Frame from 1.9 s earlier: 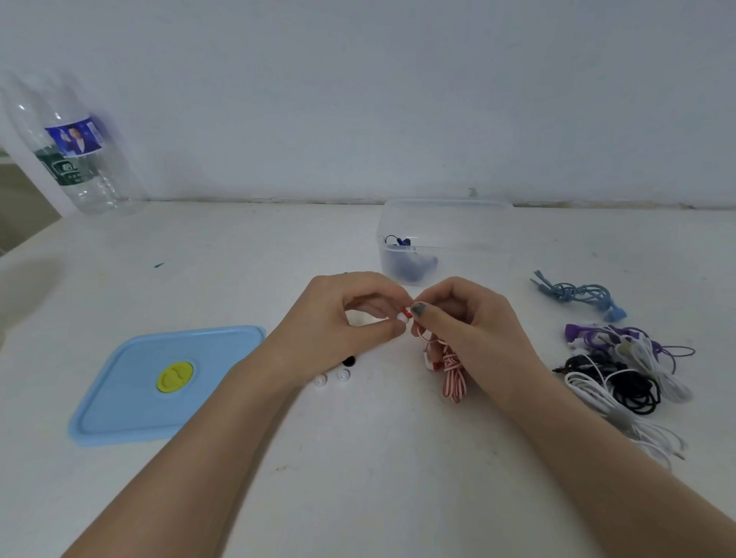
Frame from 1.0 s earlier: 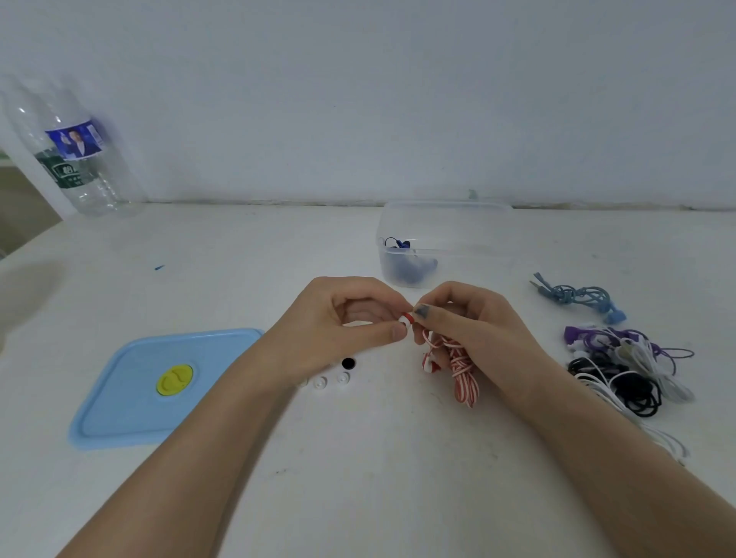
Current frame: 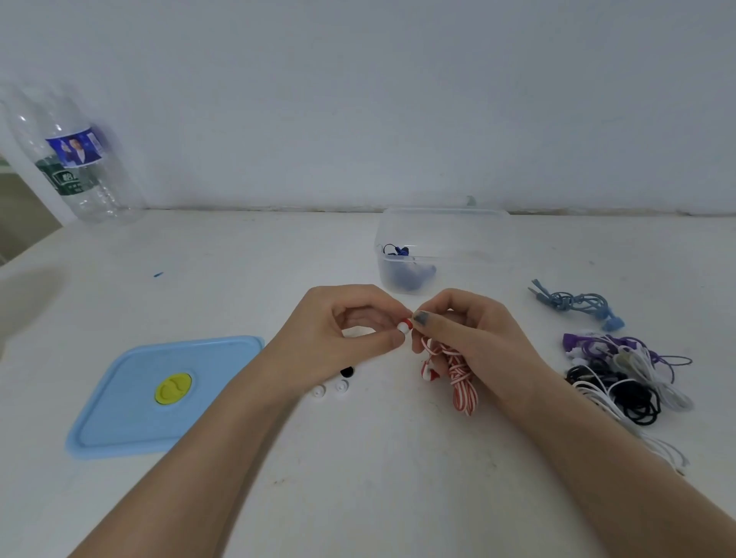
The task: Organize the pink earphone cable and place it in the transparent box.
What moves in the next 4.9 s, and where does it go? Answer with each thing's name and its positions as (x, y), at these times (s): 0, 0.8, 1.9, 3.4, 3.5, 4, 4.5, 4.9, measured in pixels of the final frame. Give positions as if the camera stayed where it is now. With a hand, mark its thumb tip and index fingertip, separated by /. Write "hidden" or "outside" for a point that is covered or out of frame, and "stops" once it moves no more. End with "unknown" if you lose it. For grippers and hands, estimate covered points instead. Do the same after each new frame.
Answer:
white silicone ear tip: (404, 328) (402, 323) (403, 321) (408, 312) stops
left hand: (394, 332)/(403, 320) (393, 334)/(397, 320) (395, 326)/(399, 316) (404, 313)/(406, 313) (405, 313)/(405, 312) (404, 314)/(404, 314) (408, 313)/(408, 307) (400, 312)/(404, 306)
right hand: (415, 315)/(416, 327) (423, 309)/(412, 308) (419, 313)/(424, 321) (420, 305)/(430, 319) (419, 307)/(429, 321) (418, 309)/(425, 323) (420, 307)/(427, 320) (425, 303)/(423, 306)

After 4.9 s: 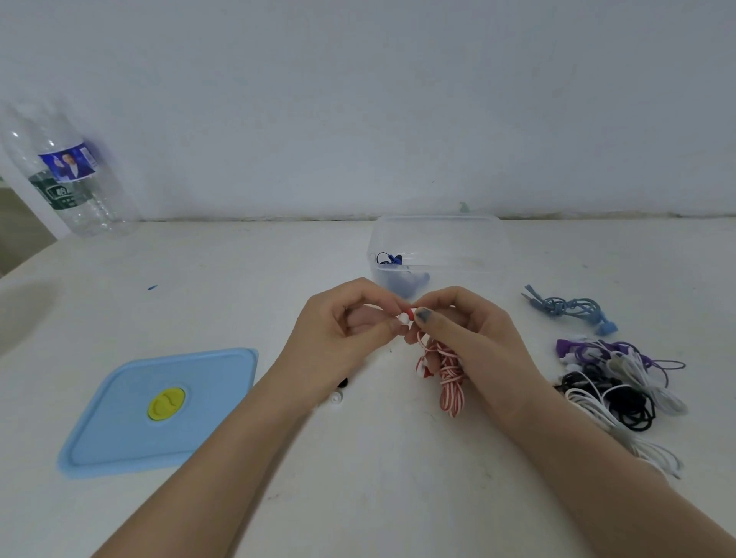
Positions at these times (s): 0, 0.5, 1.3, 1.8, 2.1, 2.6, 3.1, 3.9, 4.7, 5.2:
pink earphones with bundled cable: (446, 372) (450, 372) (459, 376) (459, 378) (461, 378) (462, 377) (462, 378) (467, 383) (449, 377) (448, 373)
white silicone ear tip: (404, 319) (404, 322) (411, 324) (416, 311) (414, 311) (416, 310) (413, 311) (407, 320) stops
left hand: (394, 322)/(397, 316) (399, 324)/(406, 315) (407, 327)/(405, 318) (404, 314)/(408, 314) (406, 315)/(405, 315) (404, 312)/(403, 318) (408, 310)/(406, 311) (405, 320)/(403, 321) (388, 313)/(388, 321) (389, 322)/(398, 312)
right hand: (418, 313)/(416, 315) (418, 313)/(423, 323) (420, 319)/(431, 331) (422, 309)/(430, 325) (423, 303)/(434, 322) (424, 302)/(429, 318) (424, 301)/(434, 323) (418, 307)/(442, 328) (412, 316)/(409, 325) (416, 312)/(408, 320)

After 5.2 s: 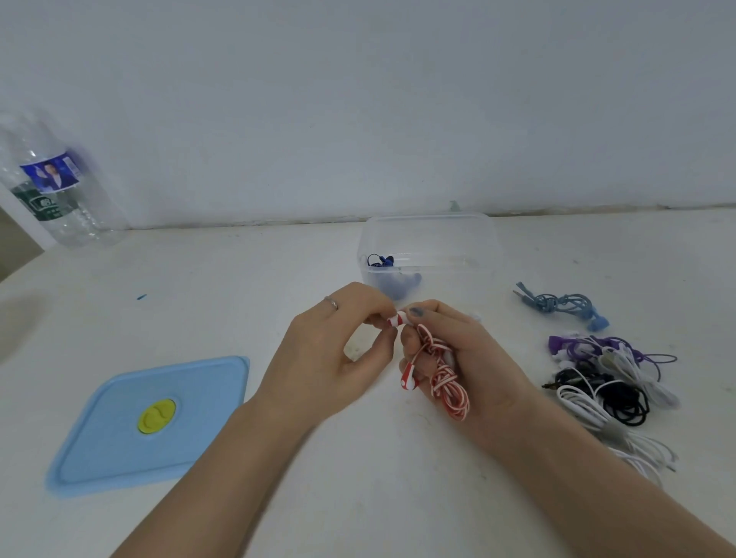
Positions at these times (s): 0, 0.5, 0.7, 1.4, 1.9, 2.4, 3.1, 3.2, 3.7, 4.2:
pink earphones with bundled cable: (440, 375) (436, 379) (437, 376) (440, 374) (439, 359) (434, 353) (436, 374) (435, 373) (434, 374) (428, 378)
white silicone ear tip: (393, 321) (394, 323) (393, 320) (402, 309) (408, 302) hidden hidden hidden hidden hidden
white silicone ear tip: hidden hidden hidden hidden hidden hidden (360, 349) (360, 349) (358, 355) (366, 333)
left hand: (380, 326)/(389, 314) (377, 315)/(383, 325) (381, 303)/(394, 314) (389, 321)/(383, 334) (371, 323)/(379, 316) (391, 326)/(391, 322) (329, 348)/(341, 341) (342, 363)/(350, 353) (362, 360)/(360, 360) (360, 334)/(361, 336)
right hand: (406, 315)/(398, 323) (398, 321)/(395, 330) (400, 317)/(397, 325) (396, 312)/(402, 325) (415, 305)/(405, 303) (417, 302)/(412, 292) (403, 315)/(386, 305) (404, 317)/(383, 307) (402, 319)/(386, 312) (393, 325)/(389, 327)

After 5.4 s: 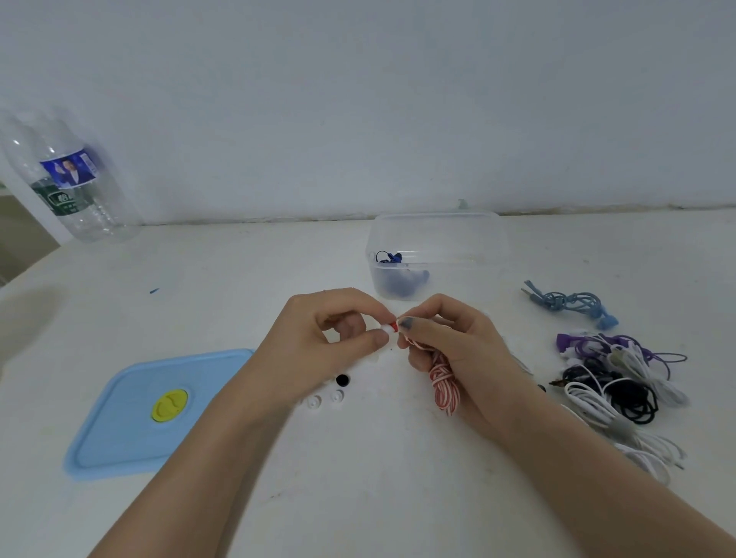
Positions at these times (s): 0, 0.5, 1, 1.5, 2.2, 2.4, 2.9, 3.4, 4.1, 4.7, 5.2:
pink earphones with bundled cable: (440, 375) (446, 379) (448, 381) (448, 379) (446, 385) (451, 381) (450, 378) (448, 383) (462, 378) (464, 378) (450, 378)
white silicone ear tip: (388, 330) (388, 331) (388, 334) (392, 329) (390, 329) (392, 323) (396, 318) (391, 325) (398, 317) (404, 310) (407, 257)
left hand: (387, 332)/(390, 323) (386, 339)/(387, 328) (389, 337)/(390, 326) (390, 332)/(390, 323) (388, 326)/(368, 330) (389, 308)/(391, 324) (392, 317)/(390, 320) (389, 324)/(383, 327) (401, 311)/(401, 319) (409, 311)/(410, 311) (392, 312)/(398, 314)
right hand: (401, 325)/(410, 332) (403, 327)/(411, 333) (404, 330)/(414, 337) (402, 321)/(419, 335) (399, 326)/(405, 344) (402, 321)/(409, 338) (403, 317)/(410, 333) (400, 321)/(405, 338) (414, 308)/(419, 326) (414, 303)/(415, 319) (406, 312)/(405, 324)

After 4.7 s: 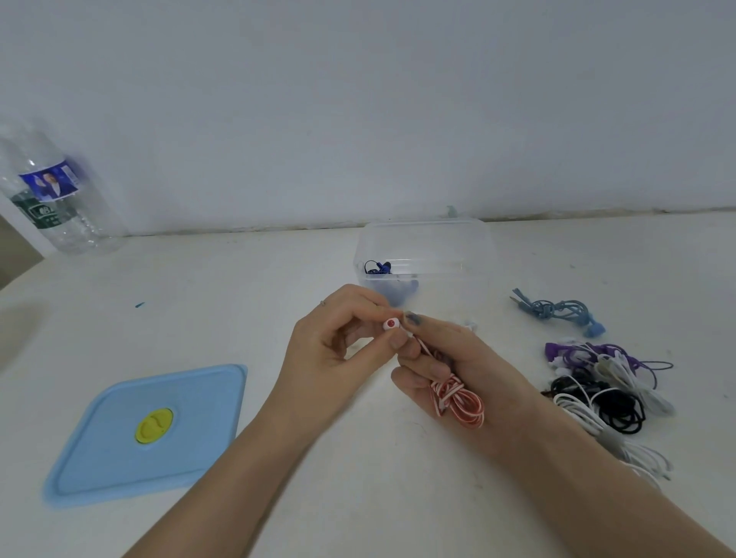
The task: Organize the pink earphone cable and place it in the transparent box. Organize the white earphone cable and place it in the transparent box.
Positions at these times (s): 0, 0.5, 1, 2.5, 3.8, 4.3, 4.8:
pink earphones with bundled cable: (452, 391) (438, 391) (445, 256) (413, 256) stops
white earphones with bundled cable: hidden hidden (476, 346) hidden (398, 348) stops
white silicone ear tip: (391, 324) (394, 269) (396, 225) hidden hidden hidden hidden
left hand: (396, 325)/(396, 325) (380, 325)/(386, 328) (371, 200)/(380, 214) (353, 376)/(361, 368) (321, 353)/(340, 348) (352, 341)/(356, 342) (353, 334)/(355, 335)
right hand: (400, 317)/(401, 334) (394, 325)/(392, 338) (410, 226)/(411, 231) (456, 333)/(446, 328) (386, 330)/(378, 327) (384, 327)/(382, 322) (383, 326)/(383, 322)

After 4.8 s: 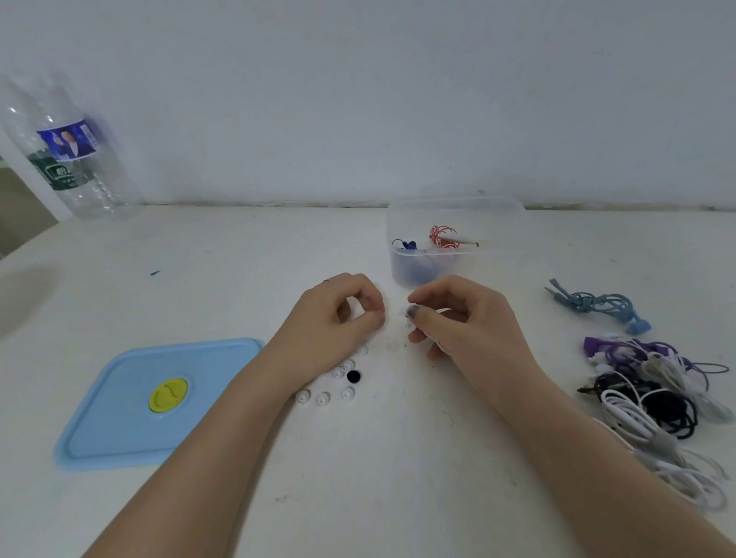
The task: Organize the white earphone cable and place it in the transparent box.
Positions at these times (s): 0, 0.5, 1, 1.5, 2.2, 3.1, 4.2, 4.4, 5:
white earphones with bundled cable: (431, 333) (414, 313) (414, 316) (450, 342) (462, 347) (460, 336) (451, 349) stops
white silicone ear tip: (383, 313) (396, 310) (397, 311) (401, 311) (405, 317) (419, 295) (433, 302) (431, 305) (428, 307)
white silicone ear tip: hidden hidden hidden hidden hidden (358, 326) (382, 304) (395, 311) (398, 319)
left hand: (377, 315)/(381, 316) (391, 312)/(388, 313) (387, 321)/(393, 312) (395, 316)/(402, 305) (400, 322)/(401, 311) (349, 333)/(361, 327) (380, 307)/(379, 308) (391, 313)/(390, 314) (395, 327)/(394, 321)
right hand: (411, 308)/(411, 304) (415, 308)/(413, 304) (414, 308)/(409, 306) (415, 305)/(413, 300) (416, 316)/(416, 314) (428, 295)/(427, 288) (423, 317)/(423, 297) (420, 316)/(423, 303) (415, 322)/(419, 306)

